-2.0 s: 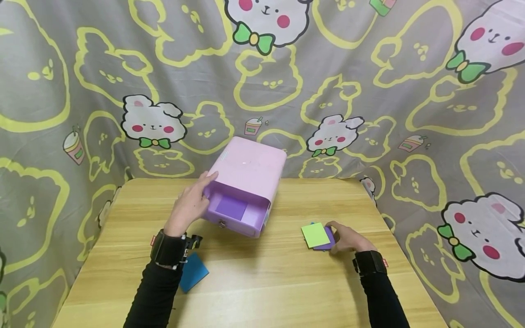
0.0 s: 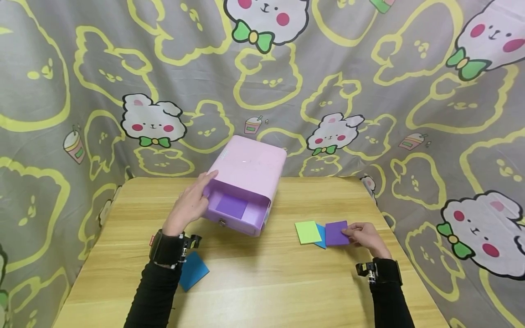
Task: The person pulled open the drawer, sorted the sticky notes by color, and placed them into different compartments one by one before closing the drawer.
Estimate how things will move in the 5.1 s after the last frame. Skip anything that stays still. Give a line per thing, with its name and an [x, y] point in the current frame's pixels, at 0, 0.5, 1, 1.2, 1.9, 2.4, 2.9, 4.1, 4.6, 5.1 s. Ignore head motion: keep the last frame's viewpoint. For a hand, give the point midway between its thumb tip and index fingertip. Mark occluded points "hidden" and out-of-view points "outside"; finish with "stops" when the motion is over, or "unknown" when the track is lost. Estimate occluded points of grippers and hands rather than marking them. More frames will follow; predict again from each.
purple sticky note pad: [337, 233] [342, 225] [340, 216] [340, 214] [337, 207] [333, 202] [327, 197] [298, 183] [284, 182] [268, 182]
right hand: [345, 235] [352, 225] [351, 217] [351, 215] [348, 209] [346, 205] [338, 199] [309, 183] [295, 181] [278, 180]

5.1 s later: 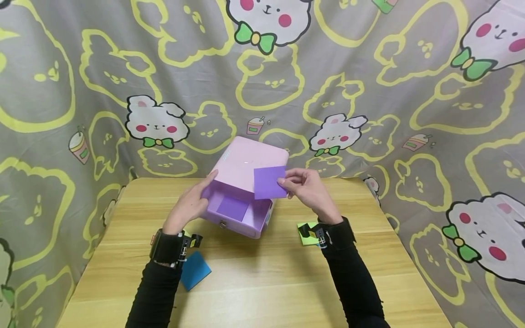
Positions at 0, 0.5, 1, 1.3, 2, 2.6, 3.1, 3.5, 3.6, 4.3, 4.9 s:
purple sticky note pad: [270, 182] [251, 189] [242, 194] [238, 197] [232, 202] stops
right hand: [280, 181] [260, 188] [252, 192] [247, 197] [239, 202] [237, 203] stops

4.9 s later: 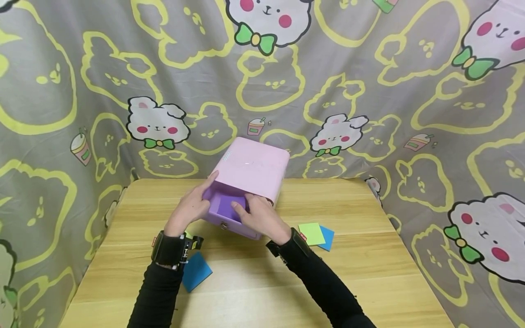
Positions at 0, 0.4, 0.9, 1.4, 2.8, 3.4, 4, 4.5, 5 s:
purple drawer: [234, 217] [234, 217] [234, 217] [235, 215] [238, 207] [239, 203] [241, 201] stops
left hand: [209, 188] [209, 187] [209, 187] [209, 187] [214, 178] [215, 175] [216, 174] [218, 173] [220, 172]
right hand: [236, 204] [237, 207] [240, 195] [246, 209] [252, 201] [254, 198] [258, 193] stops

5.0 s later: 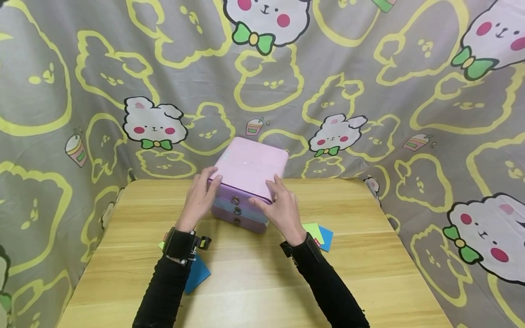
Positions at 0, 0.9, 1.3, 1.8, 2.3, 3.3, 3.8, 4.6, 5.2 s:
left hand: [218, 172] [220, 170] [219, 170] [216, 174] [214, 194] [237, 223] [239, 222] [237, 226] [235, 229]
right hand: [258, 192] [259, 192] [258, 184] stops

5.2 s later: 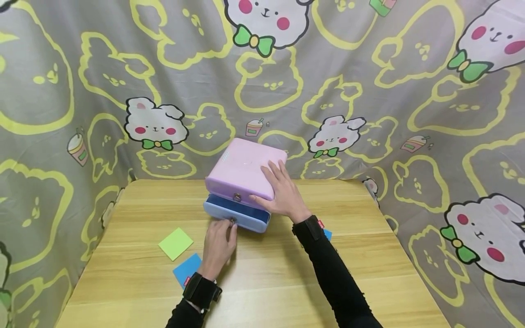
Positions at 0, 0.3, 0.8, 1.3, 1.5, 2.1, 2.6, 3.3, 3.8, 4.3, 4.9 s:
left hand: [235, 229] [234, 231] [230, 234] [229, 236] [228, 237] [228, 241] [227, 242] [225, 241] [225, 243] [214, 247] [196, 257]

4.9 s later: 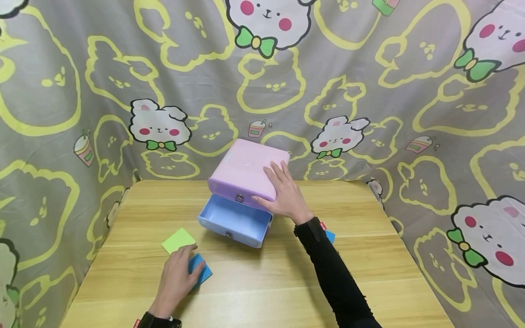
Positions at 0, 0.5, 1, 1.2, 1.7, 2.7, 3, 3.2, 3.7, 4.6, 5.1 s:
blue sticky note pad: [199, 270] [197, 272] [197, 271] [197, 273] [198, 277] [199, 282] [200, 281] [197, 278] [195, 268] [191, 249] [194, 239]
left hand: [199, 257] [193, 267] [192, 269] [192, 270] [193, 274] [190, 272] [190, 273] [189, 272] [185, 263] [178, 243] [184, 233]

